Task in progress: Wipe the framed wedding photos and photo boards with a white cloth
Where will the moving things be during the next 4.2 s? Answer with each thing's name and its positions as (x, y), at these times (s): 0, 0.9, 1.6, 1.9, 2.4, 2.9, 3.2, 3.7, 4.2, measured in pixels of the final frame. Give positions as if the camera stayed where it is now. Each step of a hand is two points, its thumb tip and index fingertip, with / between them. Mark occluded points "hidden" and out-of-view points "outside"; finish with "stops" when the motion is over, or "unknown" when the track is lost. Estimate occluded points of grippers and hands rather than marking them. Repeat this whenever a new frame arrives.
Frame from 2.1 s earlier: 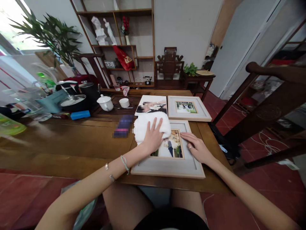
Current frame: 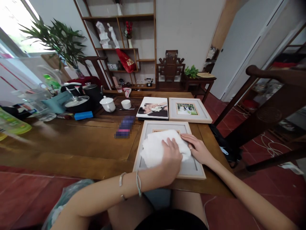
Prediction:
folded white cloth: (164, 148) (171, 120) (154, 127) (142, 130) (143, 146) (142, 130) (147, 121) (140, 159) (143, 134)
left hand: (179, 158)/(176, 149) (170, 130)/(177, 128) (162, 137)/(163, 138) (150, 136)/(153, 137) (151, 158)/(153, 155) (146, 140)/(150, 138) (150, 129)/(153, 130) (151, 174)/(151, 172) (148, 147)/(151, 144)

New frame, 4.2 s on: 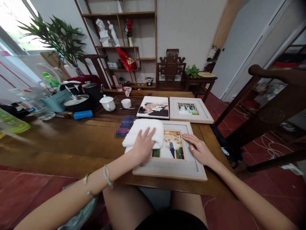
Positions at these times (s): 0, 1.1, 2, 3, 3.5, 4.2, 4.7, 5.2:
folded white cloth: (143, 134) (143, 146) (147, 173) (159, 184) (149, 131) (161, 155) (161, 127) (174, 178)
left hand: (148, 148)/(152, 144) (153, 163)/(155, 155) (159, 202)/(161, 183) (178, 214)/(173, 199) (157, 139)/(159, 139) (172, 170)/(171, 165) (168, 136)/(169, 137) (185, 206)/(185, 192)

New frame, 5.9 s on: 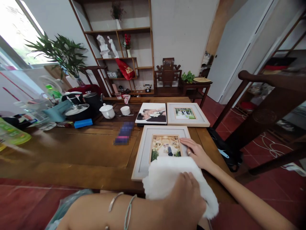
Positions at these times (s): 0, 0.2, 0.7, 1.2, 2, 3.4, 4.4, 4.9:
folded white cloth: (178, 185) (175, 170) (171, 132) (154, 133) (141, 178) (141, 130) (145, 132) (142, 183)
left hand: (195, 215)/(191, 197) (181, 183)/(180, 180) (178, 141)/(179, 141) (162, 142)/(163, 142) (152, 201)/(156, 189) (144, 134)/(146, 136) (148, 142)/(152, 141) (154, 210)/(154, 197)

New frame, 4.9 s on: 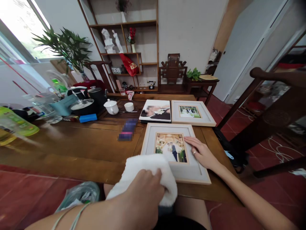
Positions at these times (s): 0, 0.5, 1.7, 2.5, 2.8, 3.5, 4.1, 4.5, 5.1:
folded white cloth: (145, 180) (150, 129) (165, 130) (164, 149) (180, 178) (176, 129) (144, 130) (145, 141) (149, 134)
left hand: (158, 207)/(158, 194) (152, 138)/(156, 136) (173, 143)/(175, 139) (180, 162)/(179, 153) (203, 210)/(196, 194) (180, 137)/(182, 138) (150, 138)/(153, 140) (155, 155)/(156, 152) (159, 146)/(158, 143)

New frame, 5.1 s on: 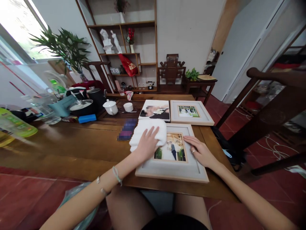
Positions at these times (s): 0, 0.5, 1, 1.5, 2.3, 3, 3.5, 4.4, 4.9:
folded white cloth: (148, 134) (144, 153) (149, 133) (153, 164) (162, 161) (164, 137) (168, 153) (175, 163) (177, 130)
left hand: (158, 145)/(157, 142) (160, 164)/(156, 161) (164, 144)/(159, 140) (171, 183)/(167, 174) (184, 181)/(177, 171) (179, 148)/(175, 144) (186, 167)/(182, 159) (191, 180)/(188, 173) (184, 142)/(186, 141)
right hand: (193, 148)/(182, 139) (192, 148)/(182, 139) (192, 148)/(182, 139) (192, 148)/(182, 139) (192, 148)/(181, 139) (192, 148)/(182, 139) (191, 147)/(182, 139) (191, 146)/(184, 137) (194, 143)/(194, 129)

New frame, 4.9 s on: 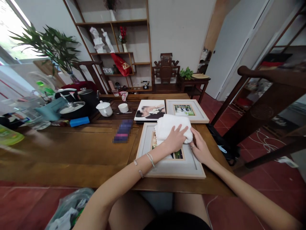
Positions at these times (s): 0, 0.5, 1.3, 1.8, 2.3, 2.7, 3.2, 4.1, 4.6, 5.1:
folded white cloth: (173, 129) (164, 177) (147, 150) (143, 133) (140, 148) (144, 148) (141, 136) (141, 133) (142, 145) (146, 140)
left hand: (180, 141)/(183, 139) (181, 197)/(181, 188) (160, 165)/(161, 161) (152, 140)/(154, 139) (151, 160)/(153, 157) (156, 160)/(156, 156) (150, 147)/(151, 147) (151, 142)/(152, 142) (154, 156)/(154, 155) (156, 151)/(156, 152)
right hand: (190, 141)/(190, 128) (186, 143)/(180, 138) (187, 145)/(177, 140) (187, 145)/(178, 137) stops

